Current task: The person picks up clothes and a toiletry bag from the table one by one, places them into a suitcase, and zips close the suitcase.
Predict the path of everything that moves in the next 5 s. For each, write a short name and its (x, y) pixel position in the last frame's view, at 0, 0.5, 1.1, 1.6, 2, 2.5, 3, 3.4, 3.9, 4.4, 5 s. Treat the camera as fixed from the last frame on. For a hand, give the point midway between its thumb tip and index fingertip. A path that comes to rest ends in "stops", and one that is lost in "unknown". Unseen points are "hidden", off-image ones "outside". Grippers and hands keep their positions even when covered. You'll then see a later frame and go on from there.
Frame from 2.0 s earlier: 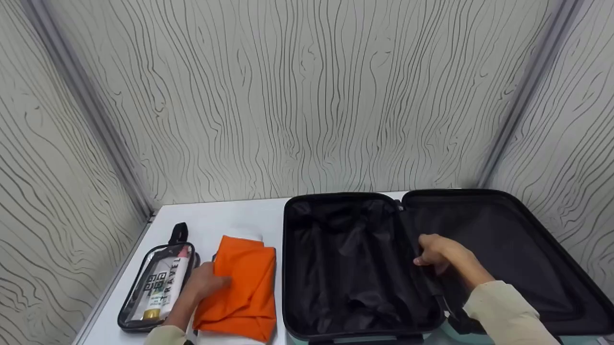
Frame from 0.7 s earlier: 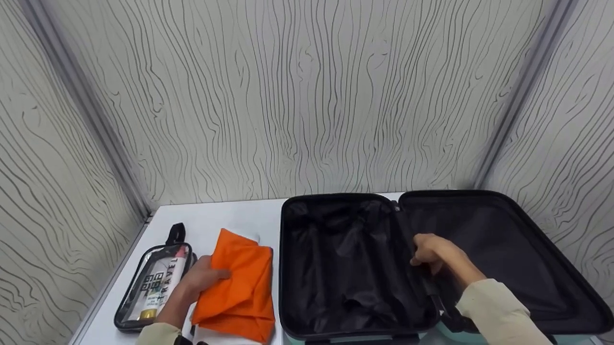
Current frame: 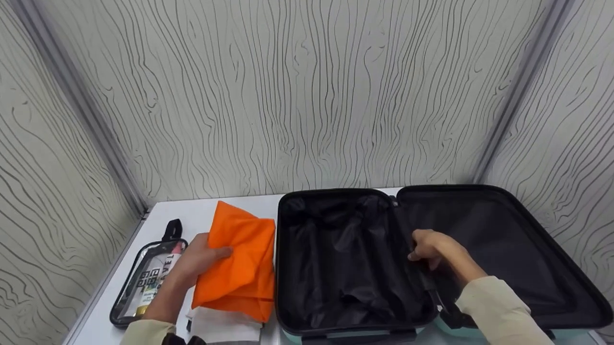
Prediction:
folded orange garment: (238, 262) (252, 244) (307, 239) (334, 238) (356, 236) (369, 231) (360, 248) (368, 254) stops
left hand: (240, 255) (250, 237) (306, 230) (331, 228) (353, 226) (366, 224) (355, 243) (358, 250) (335, 245) (328, 244) (307, 245)

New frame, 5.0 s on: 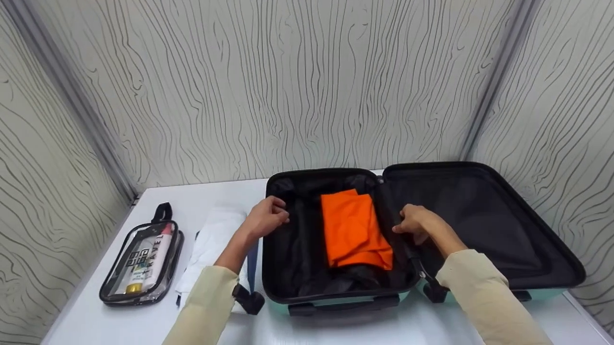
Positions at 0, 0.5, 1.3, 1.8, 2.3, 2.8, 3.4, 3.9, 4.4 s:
folded white garment: (211, 250) (211, 250) (211, 250) (211, 250) (211, 250) (219, 260) (220, 259) stops
left hand: (293, 218) (273, 222) (238, 243) (213, 256) (204, 264) (209, 264) (216, 261) (216, 256) (225, 246)

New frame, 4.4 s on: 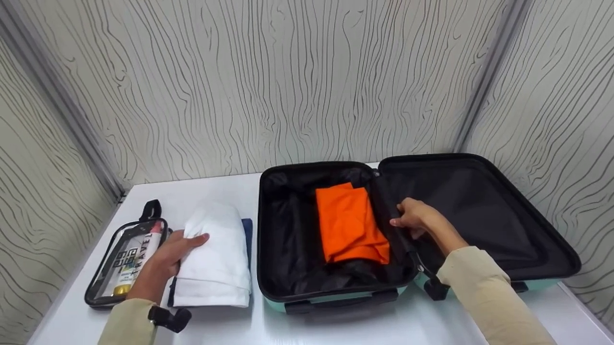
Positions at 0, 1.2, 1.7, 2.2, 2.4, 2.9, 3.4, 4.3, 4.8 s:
folded white garment: (214, 254) (212, 260) (210, 267) (210, 265) (209, 266) (204, 266) stops
left hand: (217, 243) (213, 247) (198, 258) (231, 251) (240, 257) (241, 286) (221, 291) (212, 306) (196, 299)

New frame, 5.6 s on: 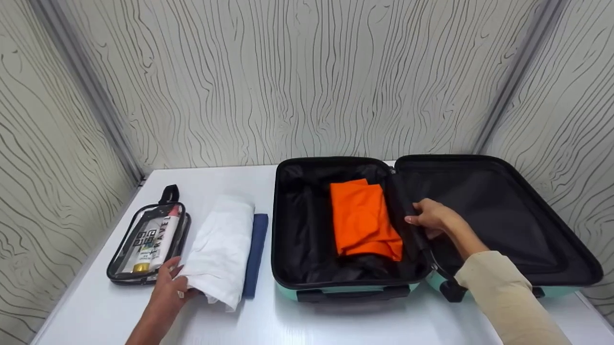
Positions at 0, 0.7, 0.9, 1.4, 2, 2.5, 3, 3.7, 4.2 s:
folded white garment: (221, 250) (220, 250) (220, 251) (223, 251) (227, 248) (233, 240) (235, 233) (246, 221) (265, 215)
left hand: (192, 277) (210, 260) (221, 259) (229, 253) (232, 245) (236, 228) (239, 220) (249, 209) (266, 204)

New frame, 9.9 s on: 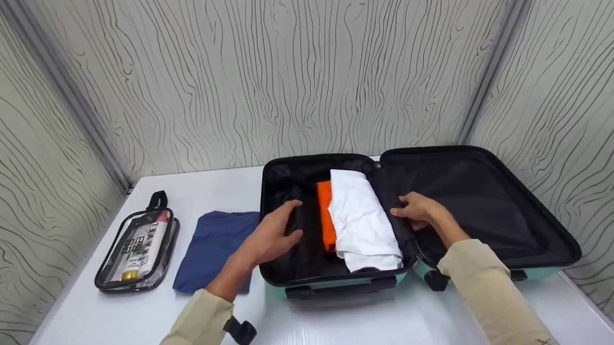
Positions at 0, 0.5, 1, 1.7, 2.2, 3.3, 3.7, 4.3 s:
left hand: (310, 224) (283, 232) (257, 237) (229, 244) (222, 249) (215, 259) (218, 263) (218, 256)

